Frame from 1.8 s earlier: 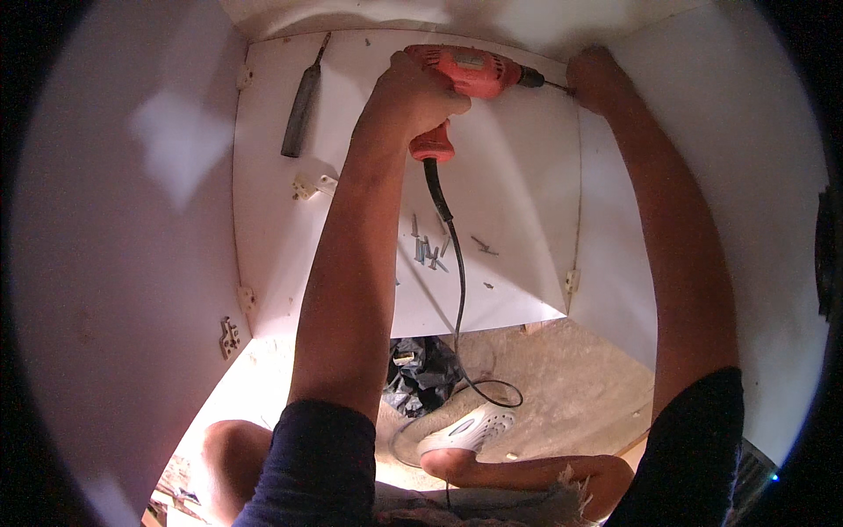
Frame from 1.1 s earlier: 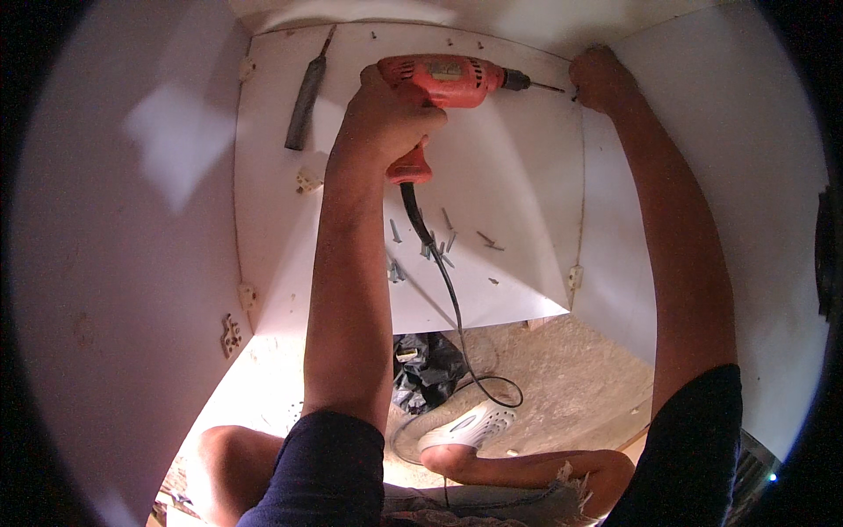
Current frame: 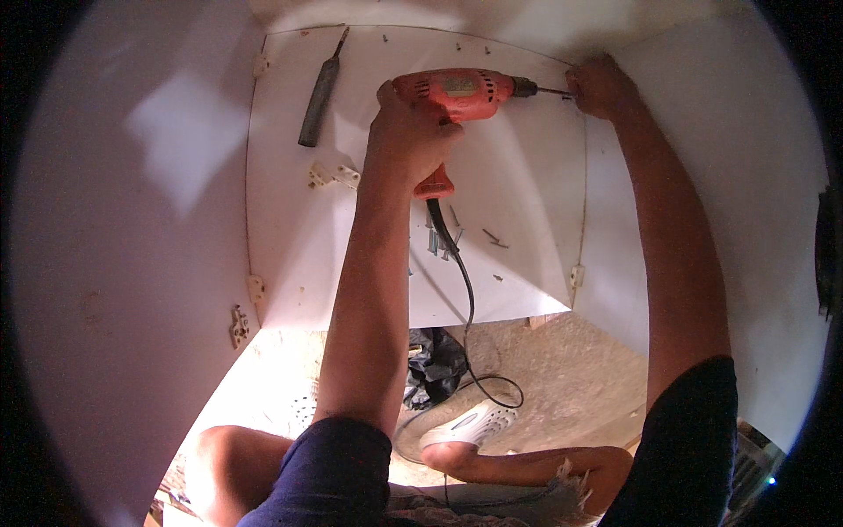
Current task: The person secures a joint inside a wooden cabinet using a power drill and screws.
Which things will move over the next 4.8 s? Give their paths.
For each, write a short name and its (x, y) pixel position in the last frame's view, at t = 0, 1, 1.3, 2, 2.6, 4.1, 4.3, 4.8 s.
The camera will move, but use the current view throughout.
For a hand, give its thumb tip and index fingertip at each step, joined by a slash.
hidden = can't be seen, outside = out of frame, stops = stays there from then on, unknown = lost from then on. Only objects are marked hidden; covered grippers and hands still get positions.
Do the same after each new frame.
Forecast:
red corded power drill: (448, 99) (403, 140) (402, 139) (402, 139) (405, 124) (421, 110) (423, 109) (436, 97)
small dark screw: (566, 99) (561, 148) (559, 145) (552, 143) (558, 125) (560, 104) (562, 109) (567, 103)
left hand: (441, 131)/(396, 87) (408, 186)/(376, 132) (399, 181)/(366, 132) (397, 183)/(376, 135) (407, 165)/(376, 118) (410, 144)/(361, 98) (421, 146)/(371, 96) (438, 133)/(389, 88)
right hand: (589, 92)/(584, 89) (557, 150)/(558, 139) (557, 147)/(557, 138) (550, 146)/(550, 137) (558, 128)/(558, 117) (588, 86)/(594, 72) (592, 94)/(599, 83) (590, 92)/(593, 91)

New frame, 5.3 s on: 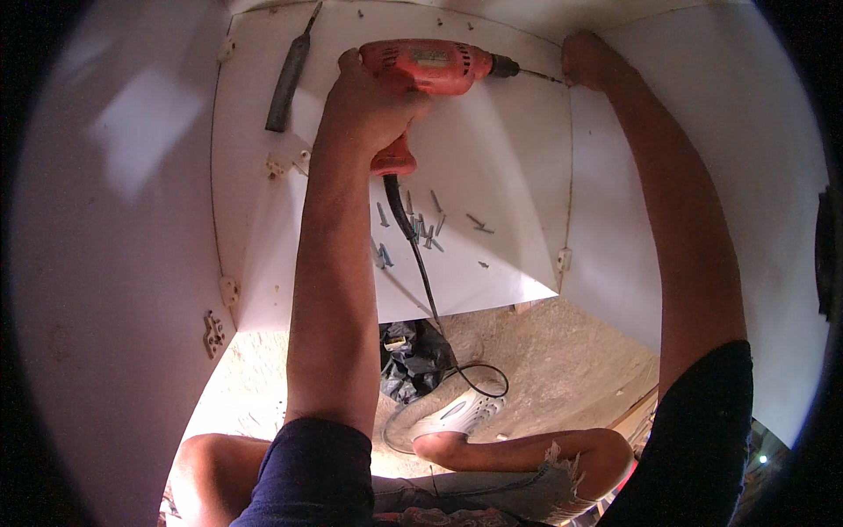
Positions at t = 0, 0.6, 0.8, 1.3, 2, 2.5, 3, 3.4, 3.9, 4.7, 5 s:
red corded power drill: (416, 71) (426, 65) (435, 64) (437, 61) (440, 58) (437, 55) (442, 53) (443, 52) (447, 50) (451, 50) (464, 52)
left hand: (417, 108)/(365, 66) (419, 96)/(369, 52) (426, 94)/(393, 55) (426, 90)/(410, 66) (428, 85)/(416, 65) (429, 82)/(419, 68) (436, 79)/(428, 65) (439, 80)/(431, 66) (436, 79)/(429, 64) (436, 77)/(426, 63) (461, 83)/(452, 62)
right hand: (572, 84)/(576, 69) (569, 70)/(572, 68) (577, 75)/(578, 70) (579, 73)/(577, 72) (573, 74)/(571, 70) (565, 66)/(568, 63) (564, 64)/(572, 64) (568, 71)/(567, 67) (566, 66)/(569, 66) (562, 61)/(561, 54) (581, 75)/(578, 67)

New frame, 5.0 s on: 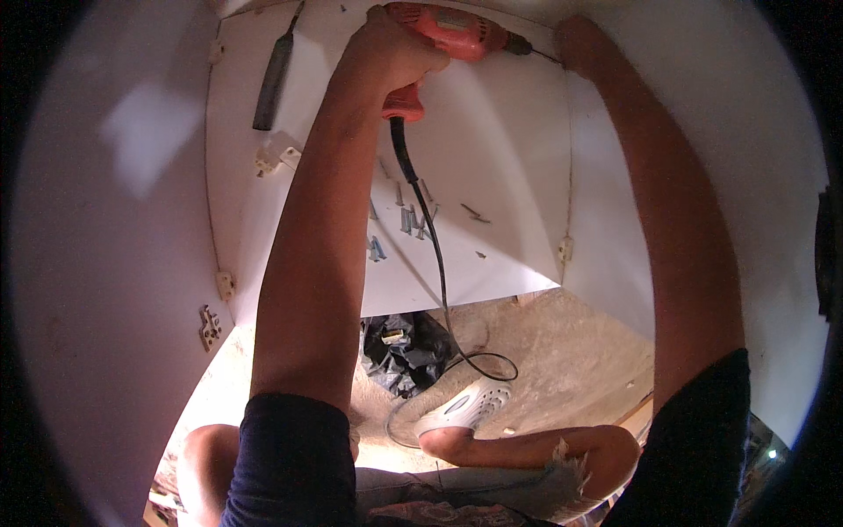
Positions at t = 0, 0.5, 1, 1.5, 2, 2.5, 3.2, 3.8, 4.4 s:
red corded power drill: (437, 36) (408, 59) (402, 66) (404, 60) (398, 77) (286, 123) (302, 148) (302, 150) (274, 137)
left hand: (436, 68)/(427, 48) (409, 91)/(399, 74) (412, 104)/(378, 73) (410, 98)/(365, 73) (407, 110)/(390, 95) (277, 175)/(269, 154) (302, 199)/(281, 163) (308, 203)/(277, 156) (278, 199)/(250, 145)
right hand: (570, 50)/(567, 42) (511, 127)/(547, 109) (498, 110)/(535, 90) (509, 266)/(540, 252) (508, 264)/(542, 250) (464, 217)/(474, 206) (437, 223)/(454, 214) (426, 218)/(443, 205) (373, 259)/(378, 257)

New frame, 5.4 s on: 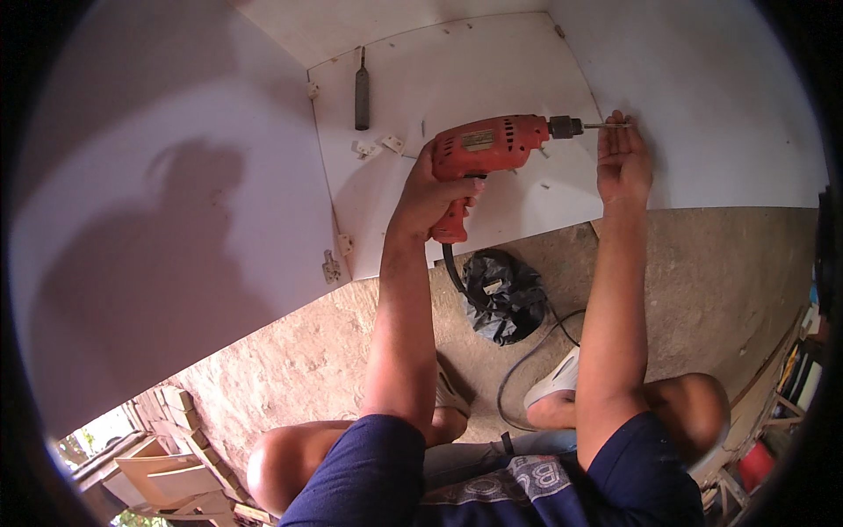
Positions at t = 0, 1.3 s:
red corded power drill: (478, 149) (450, 137)
small metal screw: (624, 125) (587, 105)
left hand: (482, 186)/(456, 140) (454, 175)/(430, 137)
right hand: (633, 122)/(625, 116) (608, 103)/(596, 98)

